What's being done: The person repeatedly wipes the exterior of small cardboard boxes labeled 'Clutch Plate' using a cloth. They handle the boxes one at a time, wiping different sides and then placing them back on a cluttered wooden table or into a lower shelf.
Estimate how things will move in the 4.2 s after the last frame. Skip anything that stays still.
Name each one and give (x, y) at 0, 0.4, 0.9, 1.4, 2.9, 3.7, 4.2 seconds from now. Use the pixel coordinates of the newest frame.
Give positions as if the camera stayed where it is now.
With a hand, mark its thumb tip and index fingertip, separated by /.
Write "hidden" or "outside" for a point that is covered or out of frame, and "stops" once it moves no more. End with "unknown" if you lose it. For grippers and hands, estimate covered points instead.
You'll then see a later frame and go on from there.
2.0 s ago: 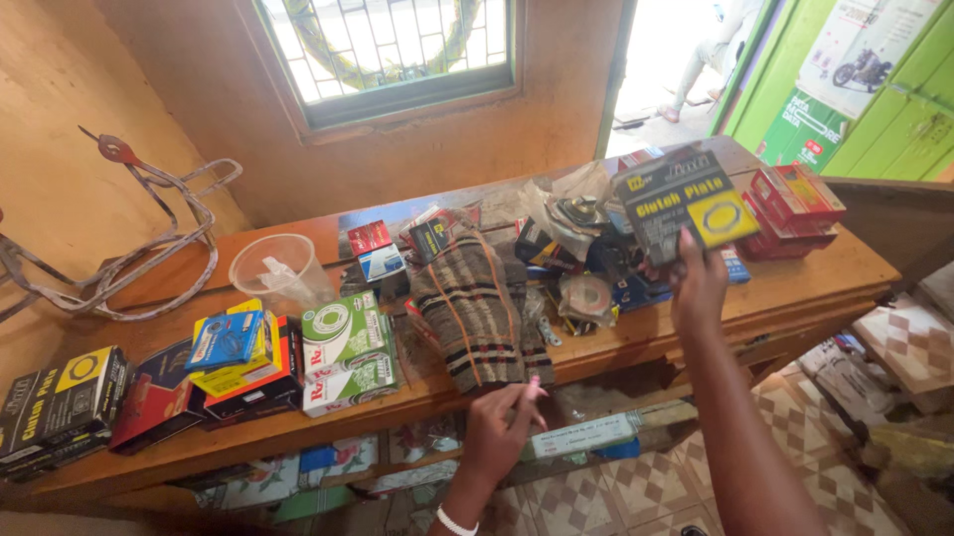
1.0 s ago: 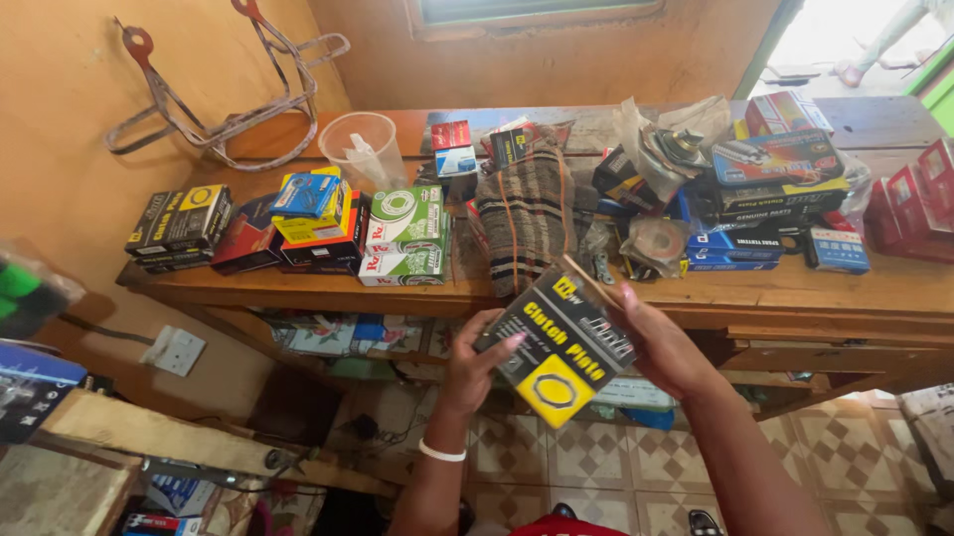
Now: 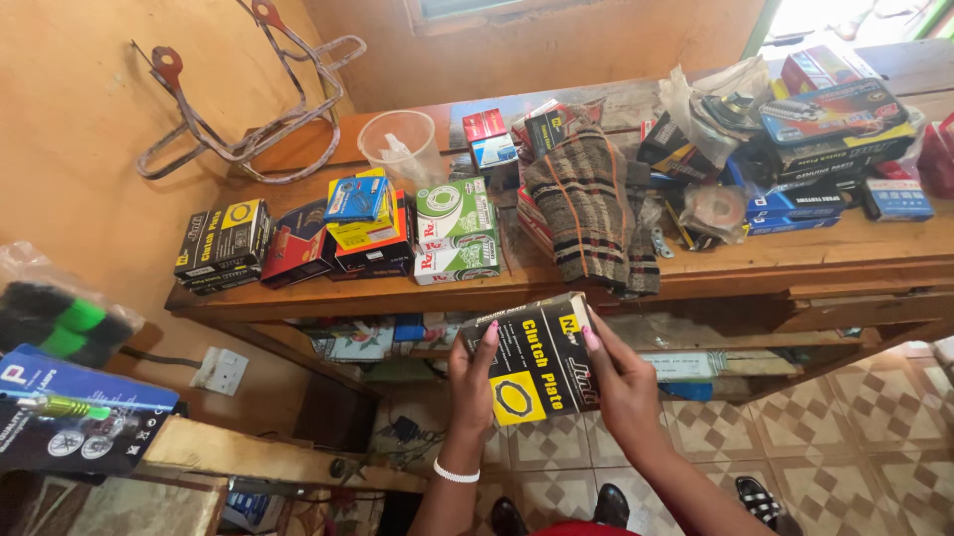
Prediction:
black and yellow Clutch Plate box: (535, 362) (522, 366) (522, 364) (517, 360) (516, 333) (452, 346) (441, 345)
brown plaid cloth: (587, 208) (587, 208) (587, 208) (587, 208) (587, 208) (571, 188) (658, 175)
left hand: (490, 332)/(496, 326) (481, 337)/(484, 326) (483, 335)/(486, 324) (482, 333)/(484, 322) (466, 317)/(473, 304) (371, 331)/(457, 298) (367, 315)/(451, 280)
right hand: (589, 341)/(589, 311) (578, 361)/(577, 319) (571, 355)/(579, 311) (561, 354)/(569, 309) (560, 345)/(566, 301) (522, 214)/(542, 176) (703, 145)/(725, 142)

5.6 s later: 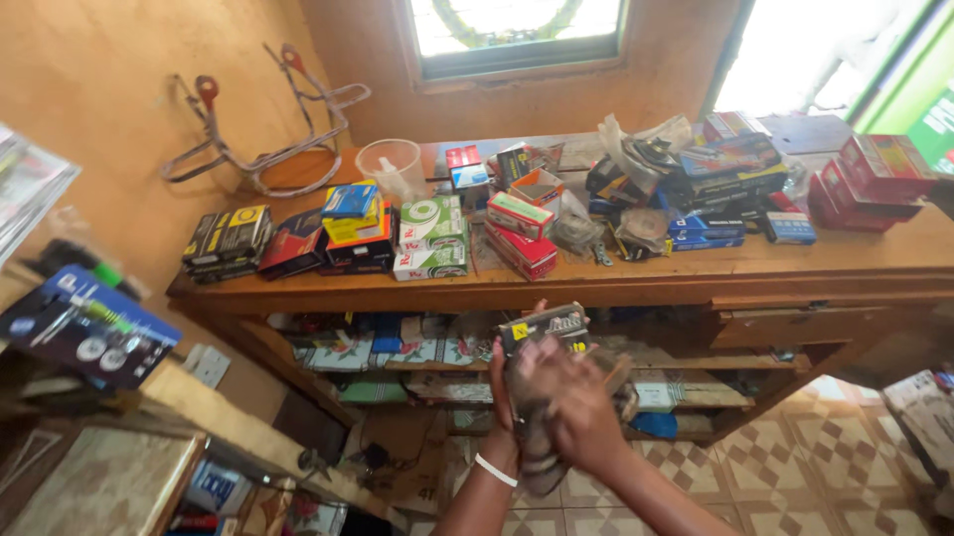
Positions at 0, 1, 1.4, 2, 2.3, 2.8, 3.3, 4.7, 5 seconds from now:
black and yellow Clutch Plate box: (546, 339) (510, 353) (511, 363) (502, 346) (511, 345) (520, 359) (485, 356) (511, 369) (504, 333)
brown plaid cloth: (555, 414) (531, 394) (527, 395) (527, 390) (551, 408) (568, 387) (524, 413) (580, 337) (555, 367)
left hand: (500, 340)/(546, 308) (492, 334)/(515, 294) (493, 327)/(488, 299) (510, 330)/(483, 307) (494, 311)/(458, 283) (475, 341)/(526, 316) (446, 335)/(492, 281) (480, 324)/(526, 319) (459, 317)/(513, 297)
right hand: (546, 395)/(527, 365) (525, 374)/(550, 330) (521, 387)/(546, 340) (510, 374)/(546, 318) (551, 361)/(572, 328) (551, 354)/(577, 328) (531, 364)/(551, 336) (523, 298)/(533, 295) (469, 384)/(466, 357)

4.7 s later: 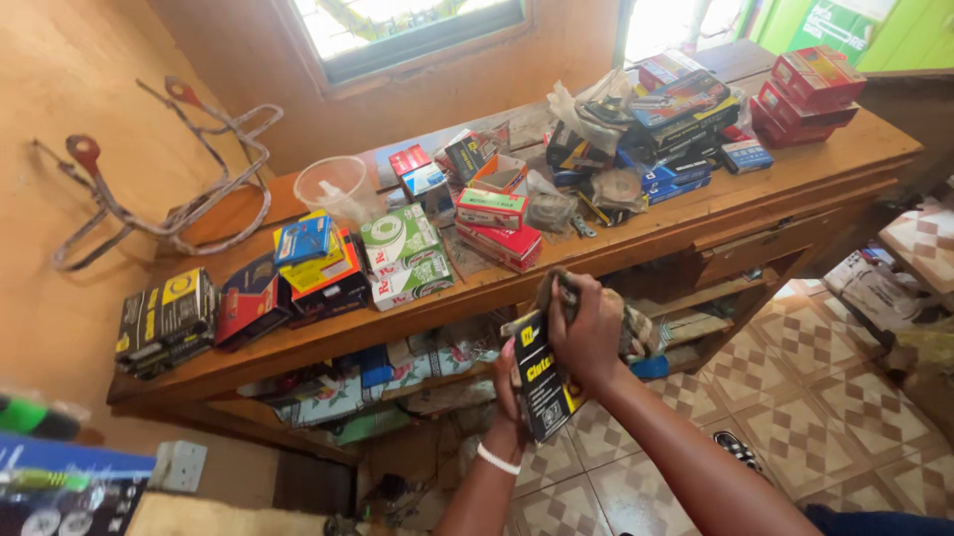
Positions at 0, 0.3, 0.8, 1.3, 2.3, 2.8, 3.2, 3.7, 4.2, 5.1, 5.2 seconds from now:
black and yellow Clutch Plate box: (543, 375) (530, 341) (514, 362) (522, 373) (569, 376) (578, 382) (580, 373) (566, 367) (565, 356) (563, 343) (559, 341)
brown plaid cloth: (611, 325) (594, 363) (622, 366) (613, 387) (603, 467) (613, 468) (617, 462) (607, 464) (607, 464) (608, 454) (610, 452)
left hand: (498, 337)/(542, 317) (478, 337)/(527, 300) (447, 337)/(502, 297) (459, 339)/(512, 305) (525, 334)/(525, 323) (568, 374)/(555, 321) (553, 368)/(542, 335) (541, 359)/(523, 339) (536, 372)/(463, 317) (566, 439)/(497, 322) (563, 439)/(490, 319)
right hand: (543, 300)/(553, 294) (509, 405)/(501, 380) (550, 431)/(549, 371) (542, 449)/(530, 376) (595, 426)/(586, 391) (597, 425)/(590, 395) (609, 413)/(597, 382) (604, 415)/(595, 403) (606, 396)/(596, 384) (605, 385)/(589, 361) (609, 376)/(594, 352)

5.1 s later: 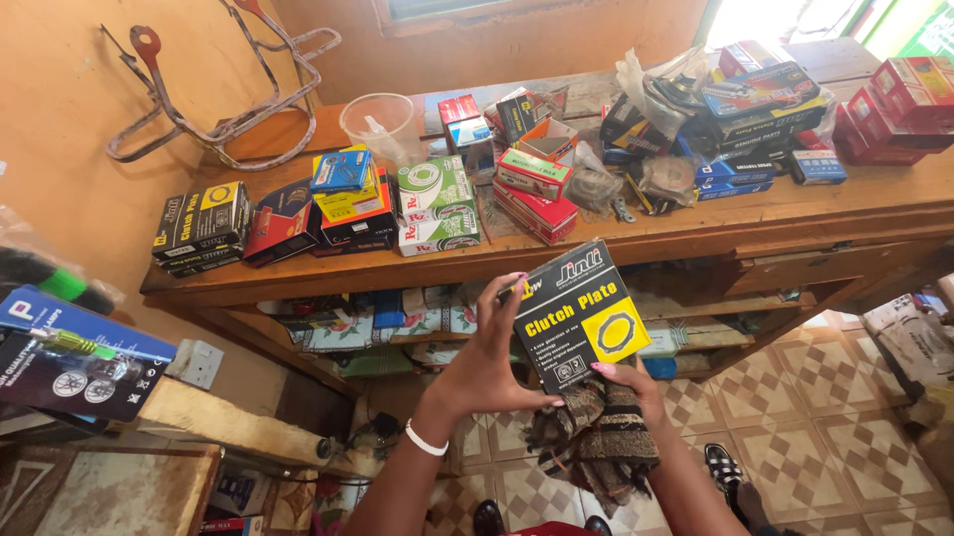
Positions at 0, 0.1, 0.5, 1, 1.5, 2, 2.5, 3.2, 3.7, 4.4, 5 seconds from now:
black and yellow Clutch Plate box: (577, 317) (574, 313) (552, 310) (540, 309) (502, 315) (517, 317) (528, 317) (515, 334) (511, 318) (534, 305) (528, 342)
brown plaid cloth: (596, 435) (599, 433) (638, 408) (589, 427) (542, 444) (613, 352) (580, 359) (601, 333) (625, 353) (569, 361) (600, 307)
left hand: (560, 408)/(517, 278) (557, 407)/(510, 273) (522, 397)/(493, 247) (467, 376)/(484, 253) (450, 340)/(488, 305) (462, 307)/(521, 270) (495, 330)/(524, 306) (465, 312)/(503, 289) (452, 308)/(514, 269) (491, 316)/(529, 299) (472, 317)/(526, 290)
right hand: (609, 368)/(598, 342) (616, 360)/(605, 334) (650, 341)/(605, 328) (589, 354)/(559, 353) (538, 368)/(516, 363) (662, 308)/(642, 297) (545, 320)/(536, 299) (552, 304)/(554, 273) (630, 269)/(630, 249) (512, 345)/(508, 320) (590, 268)/(605, 233)

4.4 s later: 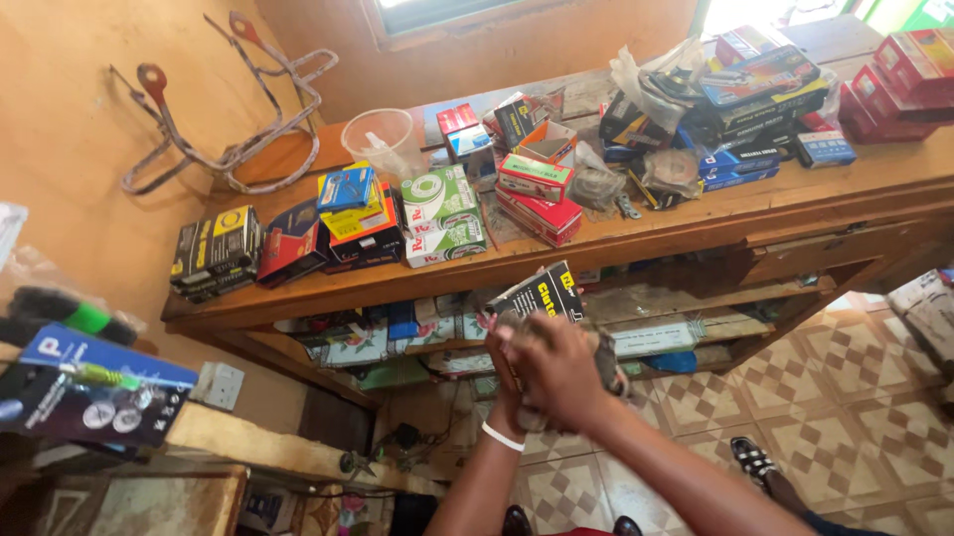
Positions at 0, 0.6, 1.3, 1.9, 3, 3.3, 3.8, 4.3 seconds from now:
black and yellow Clutch Plate box: (540, 310) (536, 348) (510, 331) (517, 345) (537, 340) (523, 323) (553, 340) (589, 337)
brown plaid cloth: (578, 365) (606, 308) (629, 392) (626, 399) (576, 385) (547, 412) (594, 413) (619, 426)
left hand: (498, 324)/(534, 304) (479, 327)/(530, 296) (439, 319)/(520, 279) (456, 333)/(505, 309) (508, 345)/(537, 328) (508, 316)/(534, 298) (539, 317)/(530, 285) (551, 314)/(524, 286)
right hand: (520, 353)/(514, 329) (592, 269)/(604, 234) (568, 336)/(581, 325) (557, 351)/(563, 304) (531, 328)/(537, 317) (521, 337)/(541, 308) (566, 370)/(582, 310) (624, 349)/(611, 322)

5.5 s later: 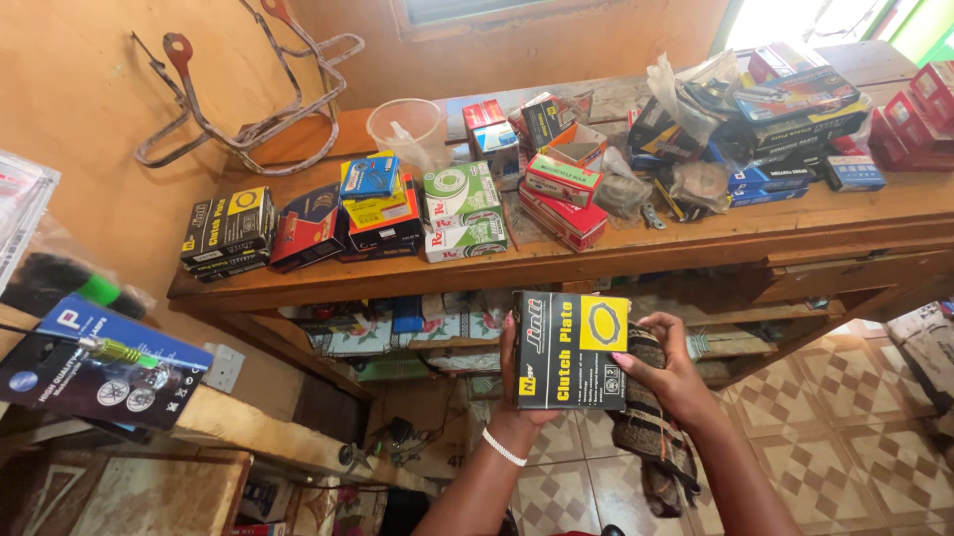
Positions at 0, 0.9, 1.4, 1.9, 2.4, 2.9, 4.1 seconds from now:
black and yellow Clutch Plate box: (571, 351) (562, 351) (551, 345) (576, 348) (534, 347) (534, 347) (643, 282)
brown plaid cloth: (656, 420) (694, 369) (589, 355) (560, 381) (614, 335) (578, 347) (657, 337)
left hand: (509, 312)/(561, 302) (507, 323)/(577, 300) (541, 335)/(570, 319) (547, 348)/(563, 321) (485, 314)/(540, 290) (510, 307)/(559, 293) (618, 251)/(600, 230)
right hand: (621, 356)/(642, 317) (697, 297)/(719, 267) (573, 334)/(580, 291) (545, 346)/(554, 302) (643, 278)/(660, 257) (560, 328)/(563, 298) (642, 280)/(635, 259)

